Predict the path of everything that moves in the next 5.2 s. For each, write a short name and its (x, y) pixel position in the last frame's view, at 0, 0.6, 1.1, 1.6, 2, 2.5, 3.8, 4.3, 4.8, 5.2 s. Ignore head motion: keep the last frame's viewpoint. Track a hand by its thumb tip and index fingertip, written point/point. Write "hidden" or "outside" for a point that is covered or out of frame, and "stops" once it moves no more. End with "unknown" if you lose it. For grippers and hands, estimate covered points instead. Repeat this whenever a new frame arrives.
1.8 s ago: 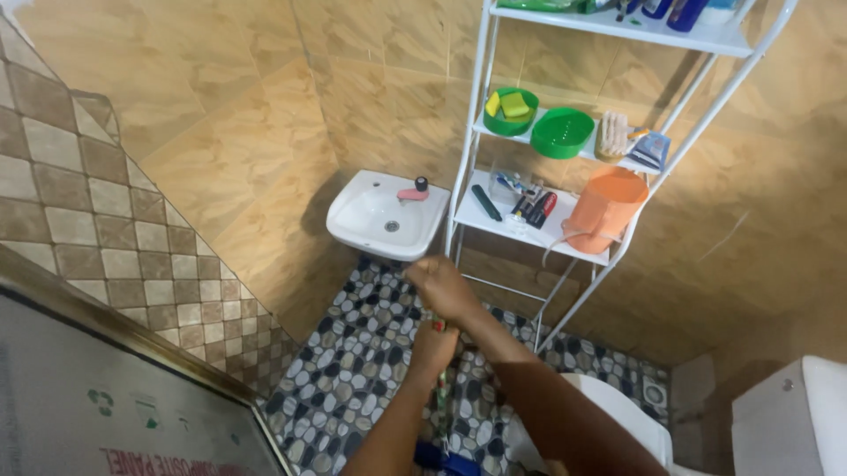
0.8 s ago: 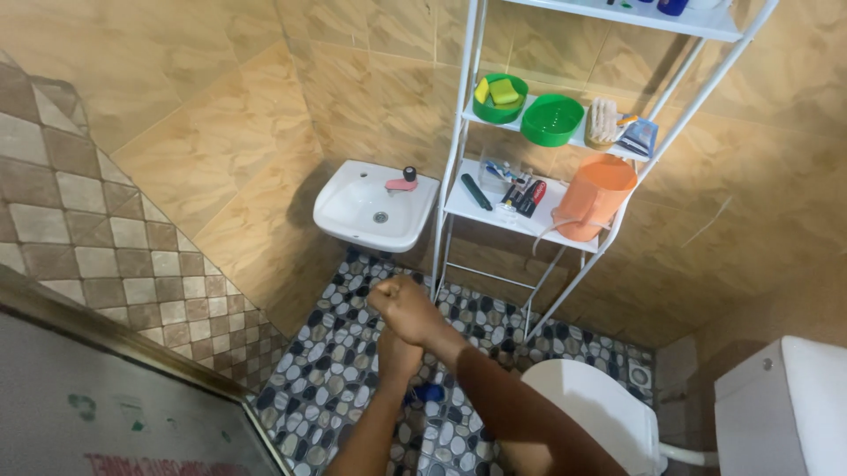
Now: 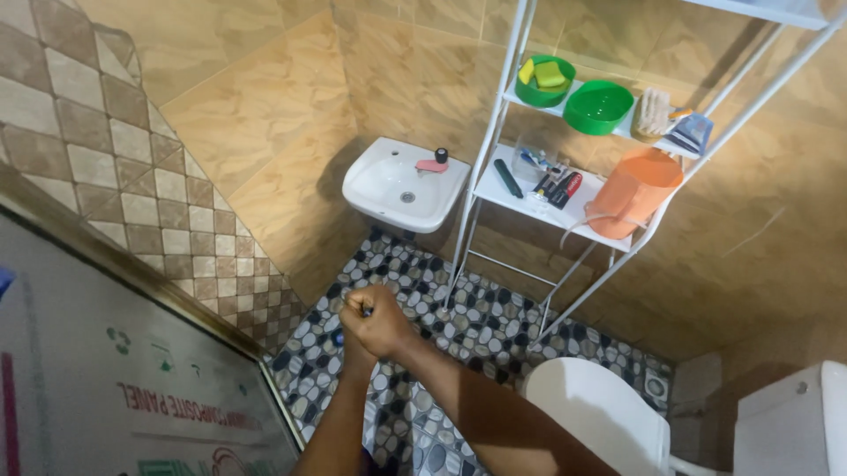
long-handled floor brush with blue head: (355, 333) (395, 390) (348, 313) (410, 387) (417, 324) (442, 362) (424, 455) (435, 429) outside outside
left hand: (387, 311)/(377, 299) (398, 307)/(395, 320) (380, 294)/(379, 284) (410, 313)/(407, 322) (434, 266)/(433, 268) (464, 297)/(461, 296) (455, 378)/(450, 380) (483, 397)/(479, 375) (495, 437)/(483, 434) (508, 432)/(500, 419)
right hand: (344, 309)/(365, 319) (334, 277)/(358, 291) (329, 289)/(351, 299) (349, 270)/(361, 285) (386, 222)/(405, 242) (422, 245)/(434, 264) (414, 342)/(423, 371) (422, 379)/(440, 412) (464, 389)/(467, 421) (475, 389)/(485, 433)

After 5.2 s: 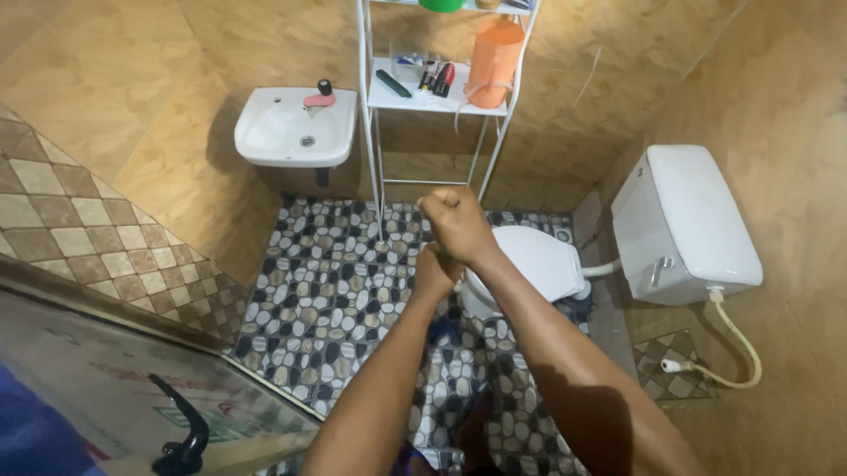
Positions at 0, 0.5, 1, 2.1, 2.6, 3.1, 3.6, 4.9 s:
long-handled floor brush with blue head: (441, 315) (455, 363) (463, 293) (550, 342) (592, 383) (616, 384) (669, 385) (634, 442)
left hand: (462, 255)/(453, 254) (478, 282)/(469, 291) (502, 270)/(496, 270) (578, 302)/(565, 289) (632, 311)/(617, 324) (651, 335)/(638, 333) (707, 335)/(689, 350) (698, 422)/(684, 415)
right hand: (425, 200)/(442, 226) (449, 221)/(463, 241) (478, 232)/(486, 252) (555, 250)/(568, 272) (634, 249)/(643, 273) (662, 276)/(665, 301) (736, 275)/(744, 305) (728, 359)/(728, 388)

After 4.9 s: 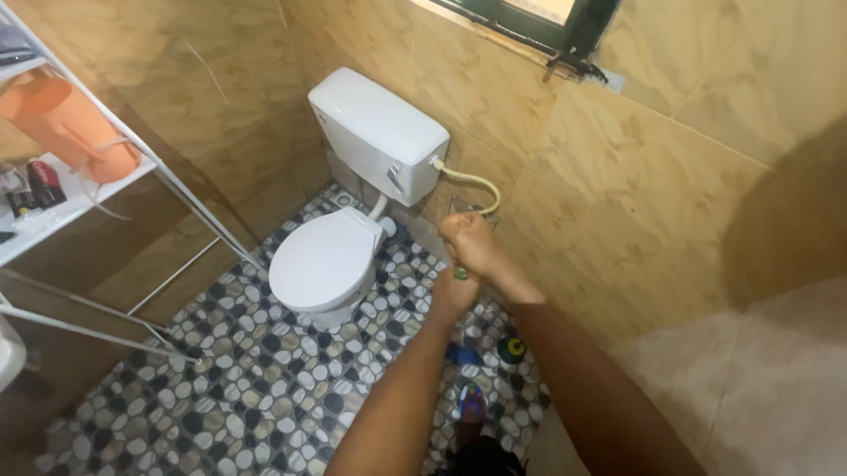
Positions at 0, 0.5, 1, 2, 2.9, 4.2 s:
long-handled floor brush with blue head: (458, 328) (434, 417) (414, 340) (398, 350) (382, 387) (352, 323)
left hand: (479, 269)/(474, 270) (472, 333)/(466, 341) (469, 309)/(466, 310) (444, 287)/(446, 283) (429, 288)/(422, 301) (398, 295)/(395, 294)
right hand: (441, 227)/(455, 246) (439, 277)/(450, 298) (437, 276)/(450, 301) (411, 229)/(421, 247) (372, 244)/(388, 269) (340, 254)/(363, 283)

